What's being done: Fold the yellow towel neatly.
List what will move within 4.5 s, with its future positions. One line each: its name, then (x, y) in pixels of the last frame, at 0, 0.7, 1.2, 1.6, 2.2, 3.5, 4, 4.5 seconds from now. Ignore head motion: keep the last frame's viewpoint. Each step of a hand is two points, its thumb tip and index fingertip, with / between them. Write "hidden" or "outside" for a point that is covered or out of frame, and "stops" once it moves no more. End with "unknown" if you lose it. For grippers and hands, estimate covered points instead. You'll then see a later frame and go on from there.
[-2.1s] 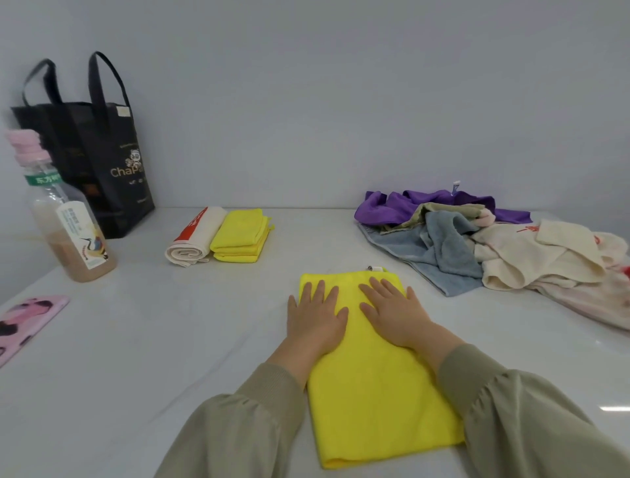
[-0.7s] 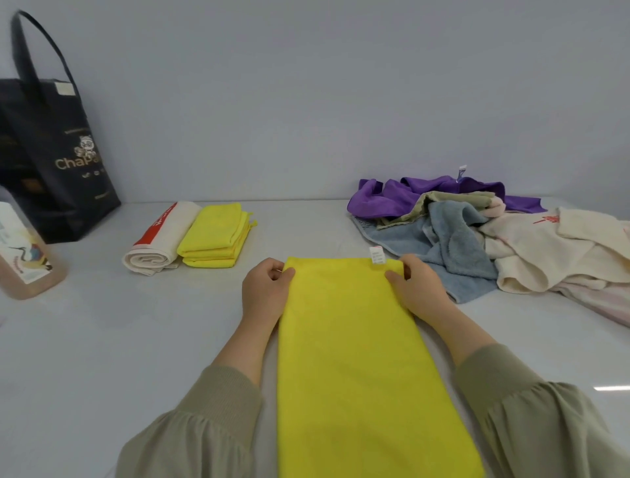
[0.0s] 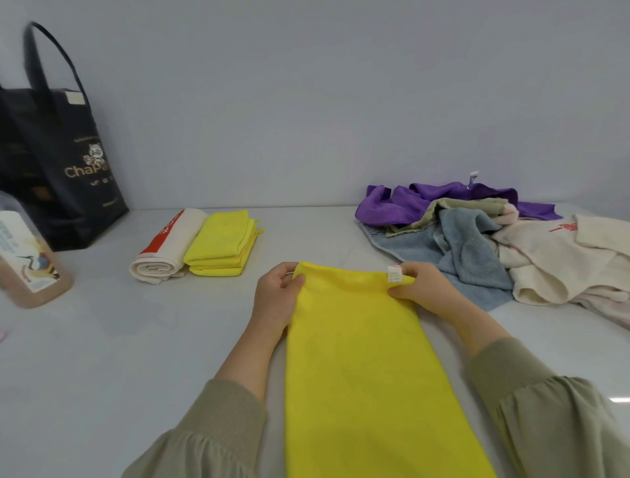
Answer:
yellow towel: (369, 375) (362, 341) (368, 361) (369, 365) (364, 366) (357, 366) (376, 372) (387, 406)
left hand: (302, 278)/(308, 271) (286, 258)/(296, 256) (302, 333)/(310, 312) (308, 377)/(323, 356) (299, 345)/(299, 353) (334, 357)/(320, 315) (304, 334)/(303, 301) (364, 373)/(359, 325)
right hand: (387, 292)/(389, 283) (399, 255)/(390, 254) (420, 316)/(417, 302) (437, 357)/(421, 339) (432, 352)/(425, 353) (370, 335)/(376, 304) (367, 329)/(385, 319) (405, 348)/(437, 381)

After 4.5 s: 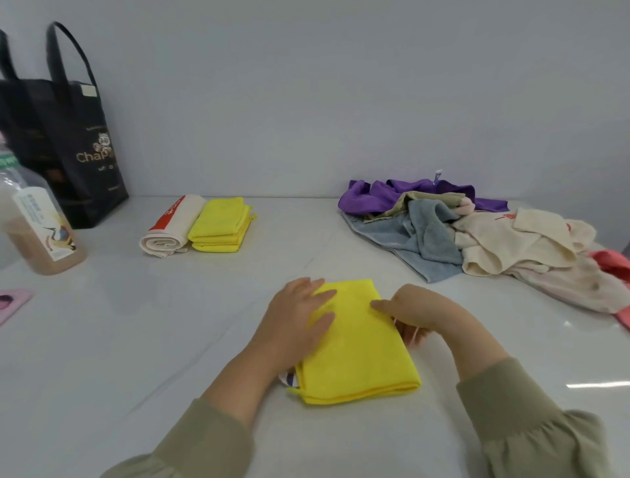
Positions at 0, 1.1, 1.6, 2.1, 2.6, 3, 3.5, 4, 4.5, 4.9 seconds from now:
yellow towel: (356, 343) (349, 323) (341, 311) (333, 311) (334, 315) (340, 316) (338, 315) (341, 318) (337, 320) (345, 321)
left hand: (338, 312)/(336, 284) (309, 302)/(304, 298) (297, 279)/(305, 275) (292, 272)/(298, 285) (302, 318)/(315, 275) (332, 331)/(326, 315) (318, 331)/(322, 332) (323, 298)/(323, 296) (327, 323)/(321, 288) (325, 324)/(322, 287)
right hand: (372, 302)/(396, 327) (368, 290)/(361, 276) (373, 284)/(364, 279) (373, 266)/(366, 283) (363, 320)/(350, 299) (359, 324)/(351, 310) (346, 337)/(349, 320) (362, 323)/(372, 340) (347, 311)/(347, 287) (365, 312)/(374, 301)

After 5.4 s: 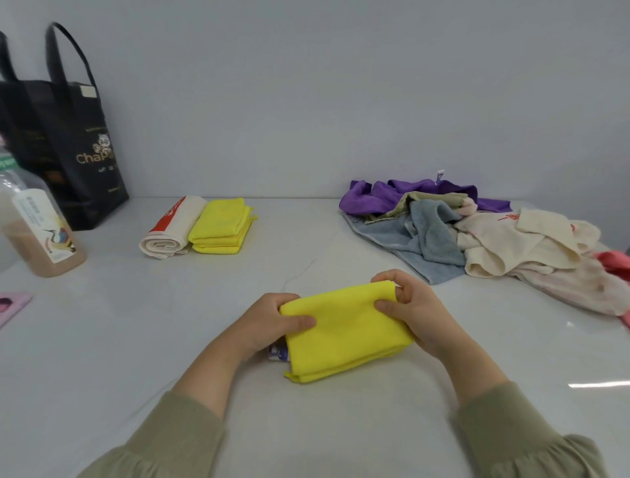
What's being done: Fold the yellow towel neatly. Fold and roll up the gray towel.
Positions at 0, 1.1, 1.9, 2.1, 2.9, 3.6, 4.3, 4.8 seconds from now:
yellow towel: (346, 330) (279, 225) (223, 210) (215, 212) (220, 212) stops
gray towel: (418, 238) (418, 238) (418, 238) (418, 238) (418, 238) (417, 239) (388, 309) (348, 348)
purple cloth: (392, 195) (392, 195) (392, 195) (392, 195) (392, 195) (392, 195) (392, 195) (367, 217)
olive green patterned cloth: (424, 197) (424, 197) (424, 197) (424, 197) (424, 197) (424, 197) (424, 197) (409, 251)
left hand: (320, 323)/(313, 316) (206, 248)/(213, 243) (205, 247)/(209, 225) (206, 252)/(211, 236) (265, 266)/(267, 237) (335, 283)/(325, 261) (317, 268)/(312, 250) (339, 276)/(315, 244)
right hand: (371, 306)/(370, 288) (287, 214)/(285, 215) (232, 204)/(245, 197) (223, 197)/(226, 183) (310, 244)/(311, 232) (423, 271)/(425, 265) (386, 276)/(392, 279) (340, 269)/(357, 227)

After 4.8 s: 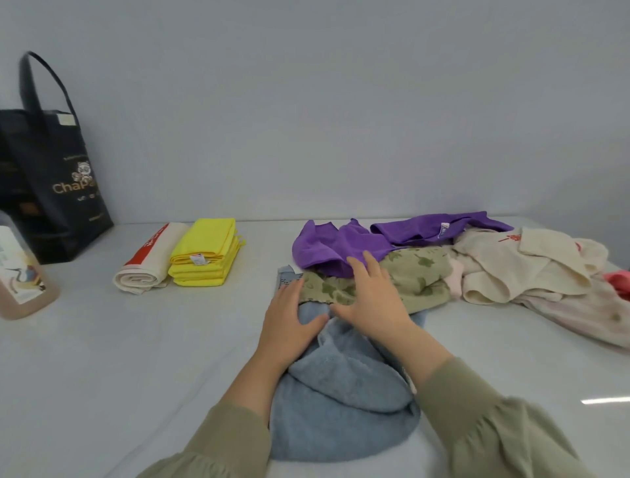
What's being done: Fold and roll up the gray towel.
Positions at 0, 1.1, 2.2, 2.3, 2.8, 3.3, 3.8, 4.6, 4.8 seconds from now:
gray towel: (345, 384) (350, 349) (347, 344) (355, 379) (347, 402) (355, 372) (355, 268) (339, 160) (343, 148)
purple cloth: (359, 241) (442, 224) stops
olive green patterned cloth: (406, 278) (484, 237) stops
left hand: (329, 310)/(303, 274) (318, 306)/(307, 284) (295, 299)/(297, 314) (300, 297)/(292, 324) (325, 336)/(316, 295) (311, 291)/(312, 277) (329, 172)/(326, 174) outside outside
right hand: (331, 303)/(348, 256) (382, 278)/(370, 266) (348, 276)/(363, 303) (354, 289)/(371, 316) (366, 339)/(373, 321) (399, 255)/(399, 256) (404, 97)/(402, 109) outside outside

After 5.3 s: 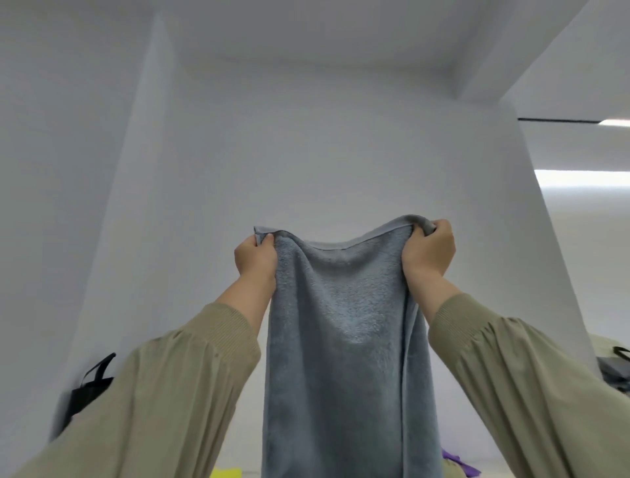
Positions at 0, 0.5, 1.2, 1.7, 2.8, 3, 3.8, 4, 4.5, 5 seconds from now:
gray towel: (346, 350) (345, 405) (327, 461) outside outside outside outside outside outside outside
left hand: (269, 237)/(277, 241) (258, 303)/(264, 309) (280, 360)/(275, 346) outside outside outside outside outside outside outside
right hand: (426, 222)/(423, 229) (416, 290)/(410, 292) (366, 355)/(359, 354) outside outside outside outside outside outside (377, 477)/(376, 477)

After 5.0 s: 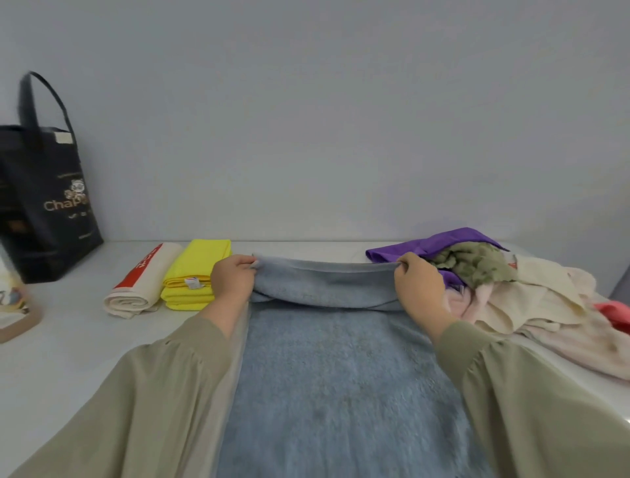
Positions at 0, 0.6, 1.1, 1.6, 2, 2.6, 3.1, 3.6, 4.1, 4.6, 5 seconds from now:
gray towel: (340, 375) (355, 428) (331, 378) (323, 343) (324, 343) (325, 340) (329, 346) (330, 352) (331, 363) (326, 362) (327, 361)
left hand: (250, 270)/(252, 259) (282, 345)/(289, 344) (314, 371)/(293, 331) (290, 331)/(292, 318) (256, 314)/(254, 315) (259, 311)/(265, 308) (235, 281)/(241, 274) (219, 385)/(239, 362) (267, 413)/(267, 401) (288, 438)/(300, 424) (262, 436)/(305, 414)
right hand: (406, 263)/(401, 262) (431, 352)/(438, 369) (365, 352)/(369, 325) (375, 321)/(368, 304) (398, 321)/(390, 311) (408, 297)/(401, 300) (451, 276)/(437, 272) (446, 372)/(429, 362) (441, 389)/(432, 388) (360, 428)/(359, 416) (350, 429)/(357, 414)

